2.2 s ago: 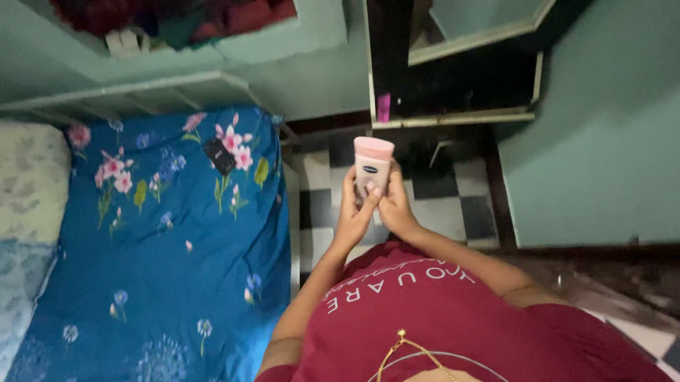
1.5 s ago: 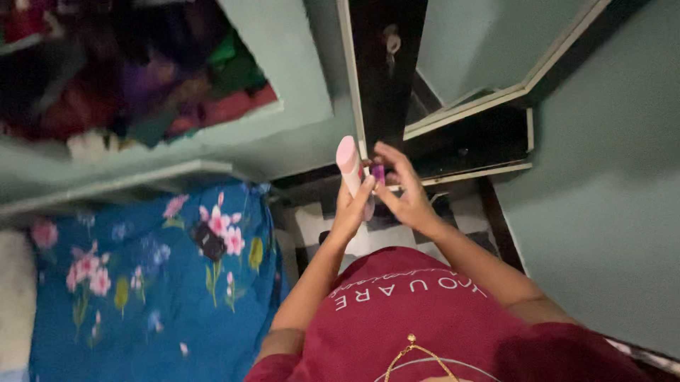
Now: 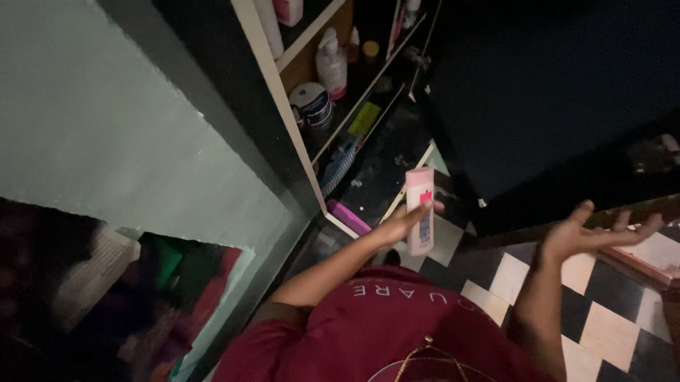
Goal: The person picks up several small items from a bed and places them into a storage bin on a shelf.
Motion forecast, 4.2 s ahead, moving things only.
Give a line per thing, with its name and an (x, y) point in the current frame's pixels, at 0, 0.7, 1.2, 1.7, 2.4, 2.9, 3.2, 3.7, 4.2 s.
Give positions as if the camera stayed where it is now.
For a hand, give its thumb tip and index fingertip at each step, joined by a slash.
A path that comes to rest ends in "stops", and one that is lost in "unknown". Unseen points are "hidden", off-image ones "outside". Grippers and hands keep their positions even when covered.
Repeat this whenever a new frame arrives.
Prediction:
pink lotion bottle: (420, 210) (382, 89) (367, 63) (351, 53) (354, 52) (354, 52) (354, 52) hidden hidden
black mirrored cabinet door: (552, 111) (524, 120) (524, 120) (524, 120) (524, 120) (524, 120) (524, 120) (524, 120) hidden
left hand: (426, 204)/(439, 206) (386, 144)/(370, 124) (383, 152)/(377, 138) (386, 153)/(382, 138) (372, 163)/(373, 153) (387, 227)/(396, 220) (463, 266)/(469, 260) outside outside
right hand: (575, 207)/(640, 214) (386, 110)/(387, 103) (364, 82)/(372, 62) (352, 78)/(356, 56) (366, 122)/(372, 104) (383, 223)/(364, 215) (461, 262)/(445, 246) outside outside

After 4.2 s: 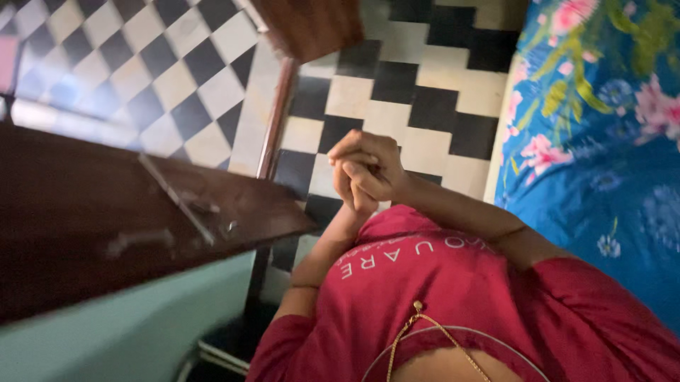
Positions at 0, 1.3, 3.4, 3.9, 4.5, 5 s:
left hand: (360, 169)/(371, 158) (639, 26)/(643, 36) outside unknown
right hand: (349, 161)/(335, 156) outside outside outside outside outside

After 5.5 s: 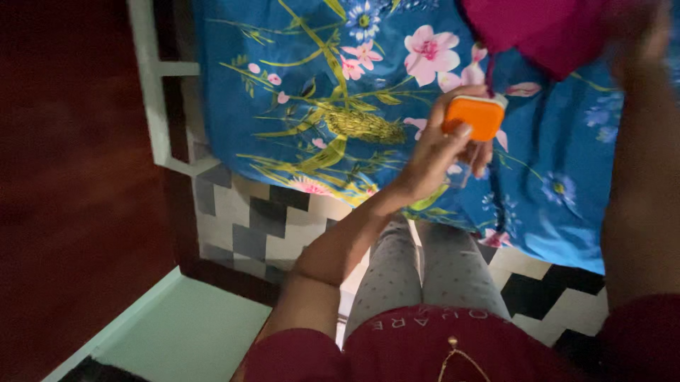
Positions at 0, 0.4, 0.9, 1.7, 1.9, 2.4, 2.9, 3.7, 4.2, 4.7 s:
orange and white plug-in night light with clear panel: (473, 122) (521, 305) outside outside outside outside outside outside outside outside
left hand: (464, 125)/(477, 93) (505, 317)/(512, 249) outside outside outside outside outside outside outside outside
right hand: (621, 9)/(623, 16) (565, 198)/(559, 182) outside outside outside outside outside outside outside outside

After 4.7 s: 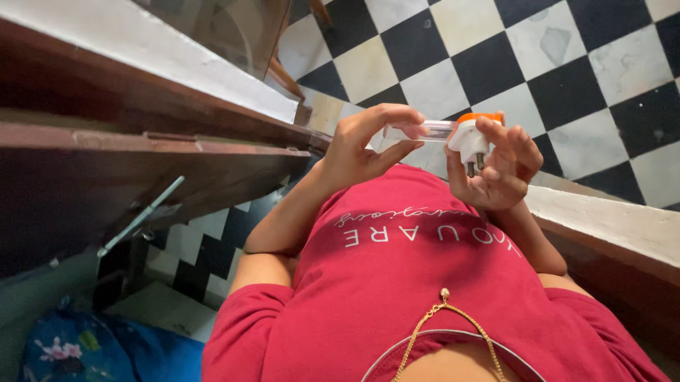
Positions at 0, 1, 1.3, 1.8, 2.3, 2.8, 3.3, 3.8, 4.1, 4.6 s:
orange and white plug-in night light with clear panel: (459, 134) (472, 11) outside outside outside outside outside outside outside outside
left hand: (420, 145)/(419, 116) (420, 14)/outside outside outside outside outside outside outside outside outside
right hand: (451, 150)/(484, 167) (462, 15)/outside outside outside outside outside outside outside outside outside

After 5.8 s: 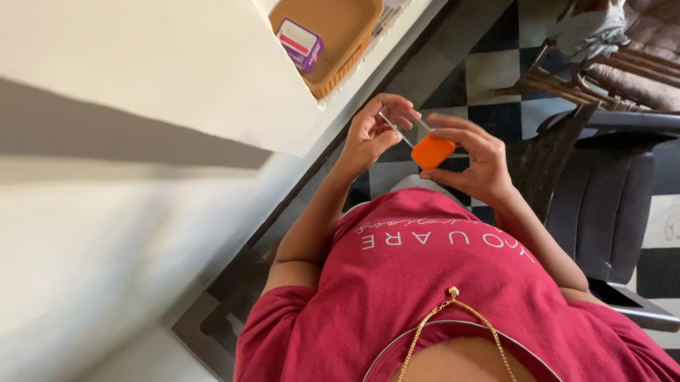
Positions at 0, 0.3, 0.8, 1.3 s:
orange and white plug-in night light with clear panel: (424, 143) (417, 99) outside outside
left hand: (397, 135)/(407, 106) (388, 94)/(374, 62) (371, 53)/(344, 14) (359, 49)/(345, 23)
right hand: (423, 174)/(431, 133) (413, 127)/(422, 86) (420, 27)/outside (432, 10)/outside

